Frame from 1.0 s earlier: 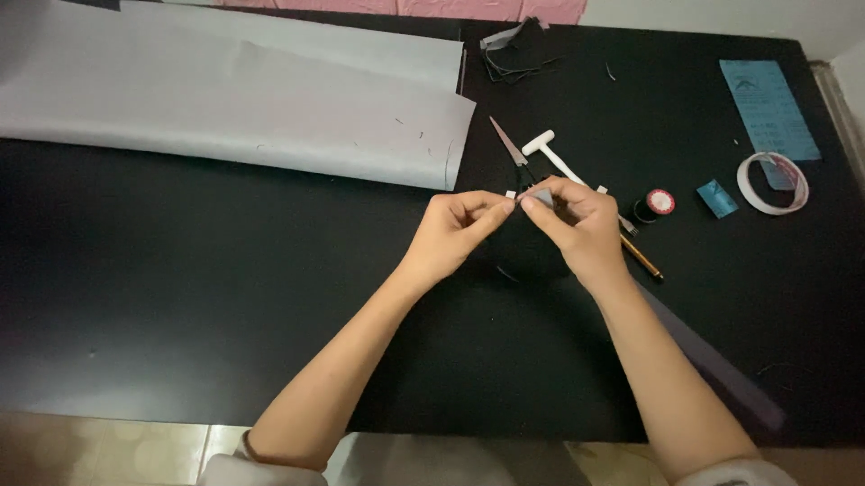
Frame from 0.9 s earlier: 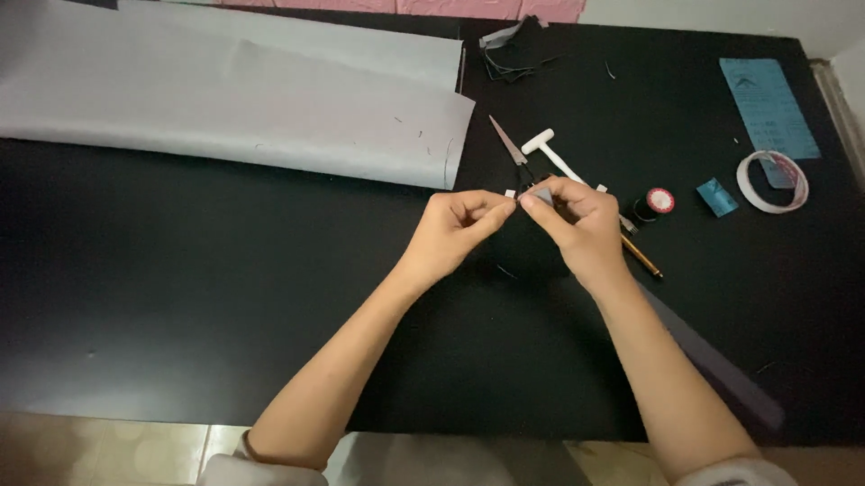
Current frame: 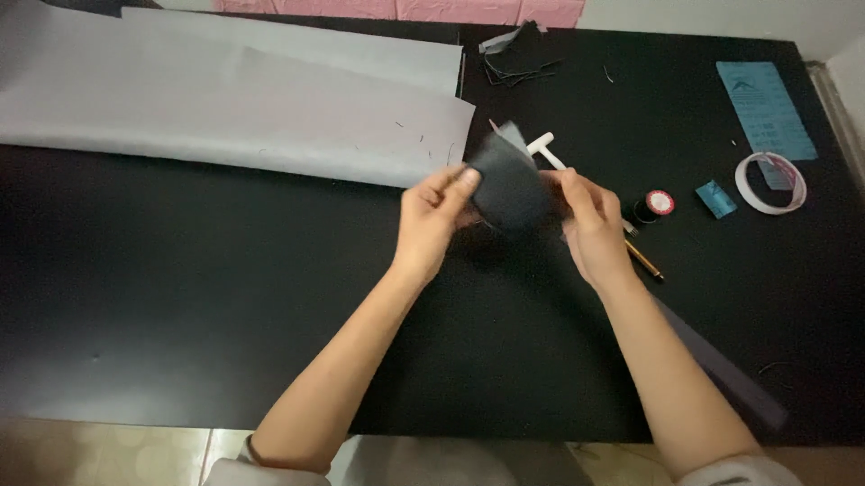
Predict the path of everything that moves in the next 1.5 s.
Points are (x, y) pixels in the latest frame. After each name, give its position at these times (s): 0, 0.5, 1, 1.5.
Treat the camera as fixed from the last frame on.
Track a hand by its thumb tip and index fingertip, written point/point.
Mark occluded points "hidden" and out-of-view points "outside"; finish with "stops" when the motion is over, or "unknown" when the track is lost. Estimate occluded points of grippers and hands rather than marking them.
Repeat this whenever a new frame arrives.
black fabric piece with grey backing: (510, 180) (500, 178) (497, 191) (485, 187)
left hand: (475, 176)/(477, 167) (480, 175)/(476, 165) (471, 188)/(468, 187) (466, 177)/(461, 178)
right hand: (557, 166)/(530, 175) (539, 188)/(542, 189) (541, 184)/(539, 183) (607, 156)/(569, 162)

